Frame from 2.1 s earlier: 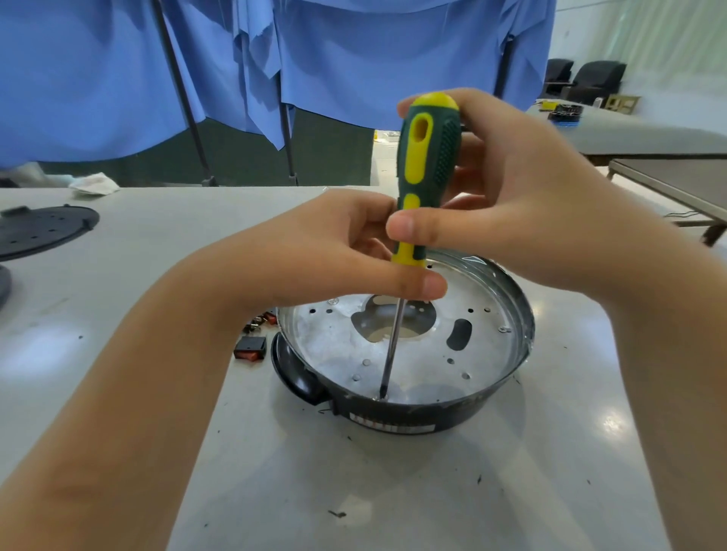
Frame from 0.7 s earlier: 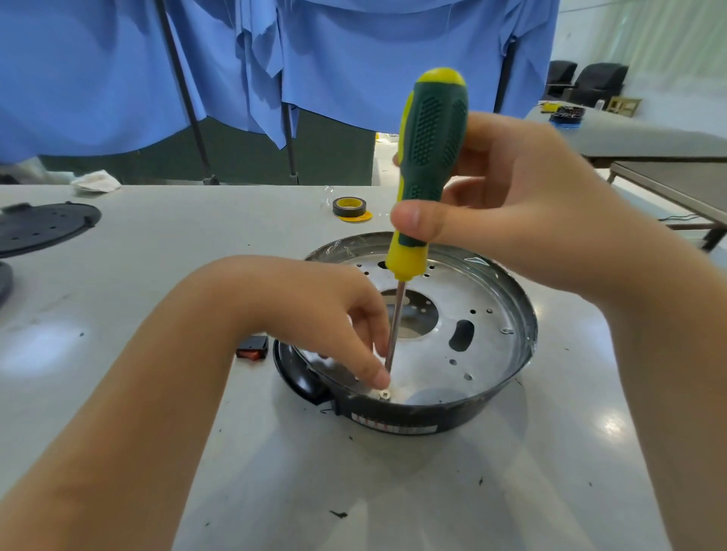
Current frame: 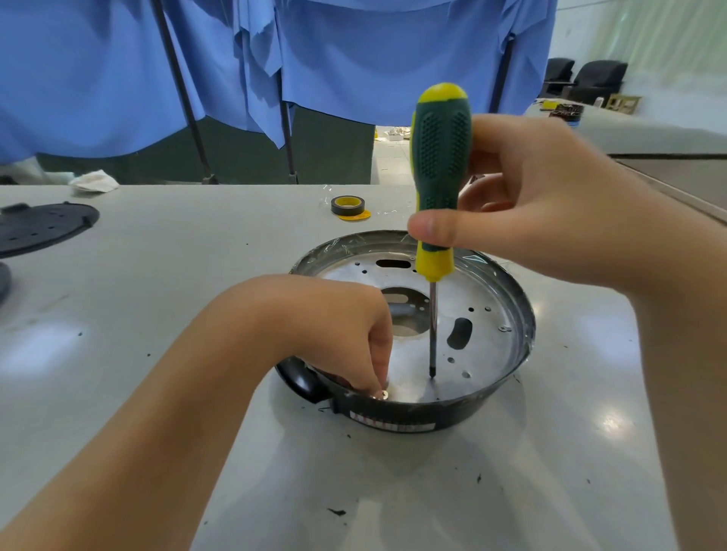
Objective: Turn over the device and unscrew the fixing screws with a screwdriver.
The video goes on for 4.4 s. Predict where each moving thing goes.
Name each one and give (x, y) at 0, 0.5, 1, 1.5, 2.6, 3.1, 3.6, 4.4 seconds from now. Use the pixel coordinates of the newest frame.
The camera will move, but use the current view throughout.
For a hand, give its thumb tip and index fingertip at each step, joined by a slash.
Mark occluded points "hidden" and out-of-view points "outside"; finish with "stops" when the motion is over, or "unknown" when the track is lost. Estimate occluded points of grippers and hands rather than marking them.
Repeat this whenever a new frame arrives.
green and yellow screwdriver: (436, 227) (430, 230) (428, 229) (430, 228) (465, 198) (463, 234) (530, 229) (531, 280)
long silver screw: (383, 394) (384, 394) (384, 393) (385, 392) (415, 264) (405, 260) hidden hidden
left hand: (390, 389)/(382, 391) (398, 388)/(388, 389) (402, 381)/(389, 381) (398, 375)/(392, 375) (391, 263)/(409, 255) (387, 264)/(401, 256) (440, 413)/(421, 367) (393, 405)/(404, 390)
right hand: (406, 225)/(404, 186) (398, 228)/(399, 188) (394, 228)/(399, 188) (397, 227)/(398, 185) (407, 231)/(411, 234) (405, 277)/(408, 273) (487, 253)/(498, 254) (515, 304)/(529, 305)

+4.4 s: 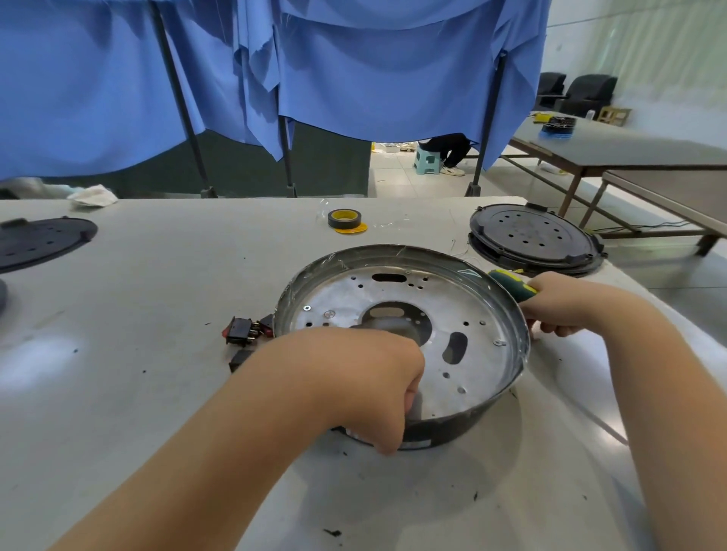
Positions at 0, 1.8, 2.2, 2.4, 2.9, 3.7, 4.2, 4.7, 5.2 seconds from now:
green and yellow screwdriver: (525, 293) (360, 417) (343, 423) (335, 425) (373, 413) (535, 302) (541, 310) (520, 309) (508, 308)
round black appliance housing with metal plate: (402, 345) (392, 307) (391, 307) (391, 307) (388, 309) (379, 319) (369, 324) (359, 329) (357, 339)
left hand: (389, 421)/(399, 406) (369, 357)/(369, 351) (374, 352)/(369, 342) (375, 352)/(370, 340) (361, 361)/(360, 352) (441, 368)/(406, 351) (384, 383)/(388, 377) (440, 374)/(455, 363) (407, 403)/(415, 394)
right hand: (510, 317)/(523, 318) (377, 417)/(370, 405) unknown

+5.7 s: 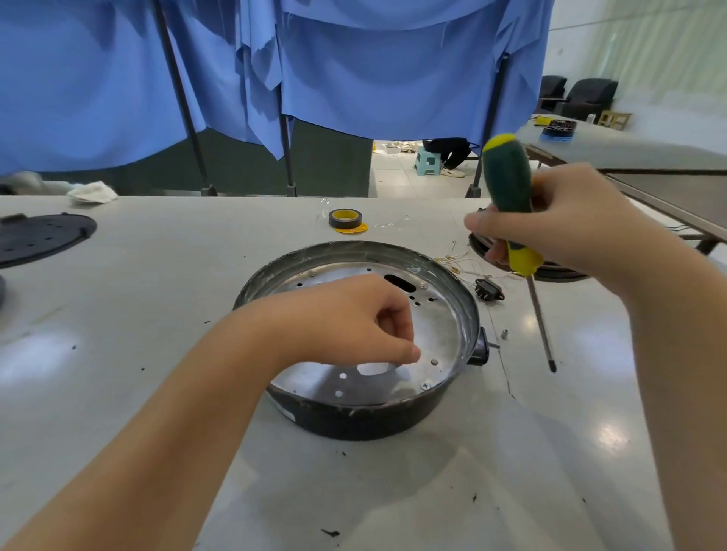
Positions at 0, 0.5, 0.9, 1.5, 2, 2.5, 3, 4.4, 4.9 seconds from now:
green and yellow screwdriver: (519, 236) (476, 216) (455, 237) (452, 235) (447, 241) (440, 242) (441, 241) (458, 244) (449, 243)
left hand: (425, 347)/(412, 349) (416, 380)/(409, 366) (413, 386)/(401, 373) (412, 386)/(401, 374) (414, 387)/(403, 373) (427, 373)/(416, 368) (434, 322)/(453, 319) (452, 336)/(459, 332) (446, 290)/(462, 277)
right hand: (460, 214)/(477, 221) (442, 155)/(453, 176) (412, 188)/(426, 199) (405, 190)/(421, 199) (393, 204)/(411, 213) (396, 198)/(402, 219) (461, 115)/(408, 169) (452, 255)/(433, 198) (448, 250)/(415, 171)

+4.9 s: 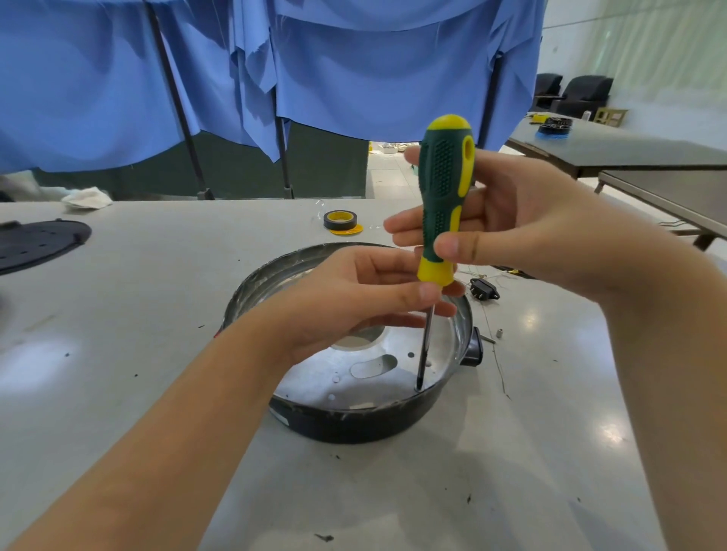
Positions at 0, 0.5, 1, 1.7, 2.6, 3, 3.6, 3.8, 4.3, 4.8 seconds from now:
left hand: (436, 292)/(453, 278) (434, 282)/(449, 277) (443, 284)/(458, 271) (450, 276)/(458, 264) (455, 295)/(434, 272) (449, 289)/(455, 274) (460, 278)/(449, 262) (445, 280)/(447, 268) (475, 291)/(440, 260) (445, 283)/(455, 263)
right hand: (436, 251)/(403, 172) (427, 243)/(407, 190) (443, 241)/(408, 176) (448, 218)/(419, 178) (427, 245)/(399, 196) (427, 245)/(403, 181) (428, 242)/(409, 166) (437, 236)/(408, 169) (423, 236)/(408, 167) (442, 239)/(410, 167)

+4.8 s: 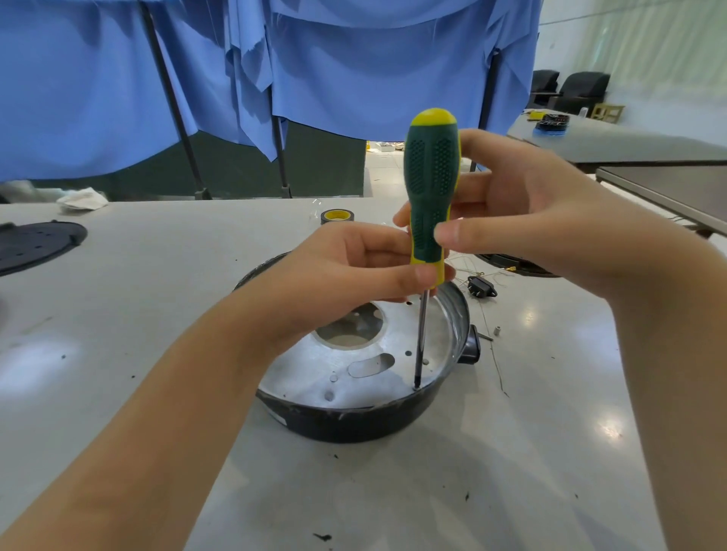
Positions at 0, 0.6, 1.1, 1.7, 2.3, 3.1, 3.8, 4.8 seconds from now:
green and yellow screwdriver: (428, 239) (427, 239) (426, 237) (425, 239) (422, 237) (415, 237) (436, 237) (414, 237)
left hand: (440, 281)/(450, 260) (441, 286)/(452, 260) (448, 297)/(436, 270) (431, 280)/(453, 265) (462, 274)/(443, 245) (474, 283)/(426, 250) (476, 287)/(430, 261) (459, 277)/(437, 259)
right hand: (436, 237)/(404, 165) (432, 227)/(402, 148) (404, 244)/(390, 159) (433, 229)/(406, 148) (411, 236)/(400, 151) (409, 234)/(402, 141) (418, 243)/(400, 148) (425, 232)/(408, 167)

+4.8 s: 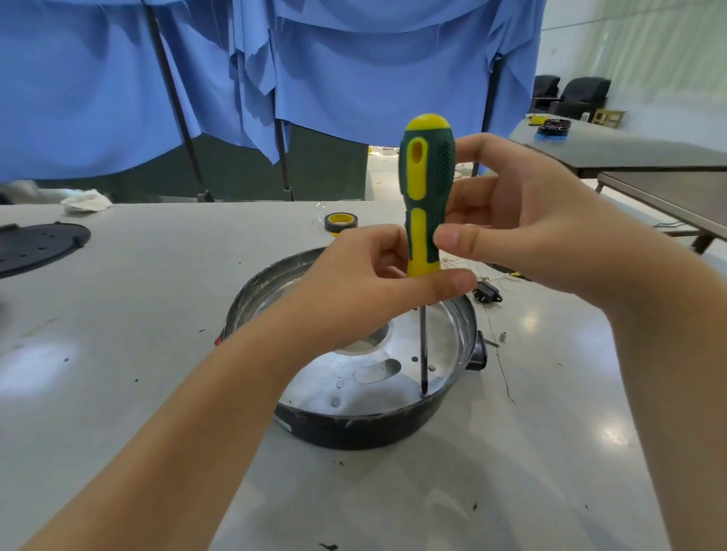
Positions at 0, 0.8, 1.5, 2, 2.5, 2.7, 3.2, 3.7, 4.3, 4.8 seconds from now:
green and yellow screwdriver: (424, 243) (424, 244) (447, 241) (432, 245) (433, 244) (432, 243) (443, 228) (454, 227) stops
long silver screw: (424, 395) (424, 395) (424, 395) (424, 395) (424, 395) (424, 395) (424, 395) (425, 393) (427, 391) (431, 379)
left hand: (470, 284)/(446, 265) (482, 291)/(445, 258) (472, 290)/(434, 259) (469, 293)/(436, 263) (457, 296)/(442, 275) (479, 295)/(429, 268) (423, 378)/(437, 371) (431, 380)/(430, 387) (437, 371)/(432, 378) (439, 352)/(441, 357)
right hand: (436, 238)/(418, 172) (423, 240)/(412, 163) (428, 241)/(416, 145) (411, 246)/(406, 160) (429, 243)/(412, 154) (423, 245)/(414, 156) (455, 216)/(437, 132) (445, 219)/(444, 135) (444, 217)/(439, 146) (439, 218)/(439, 145)

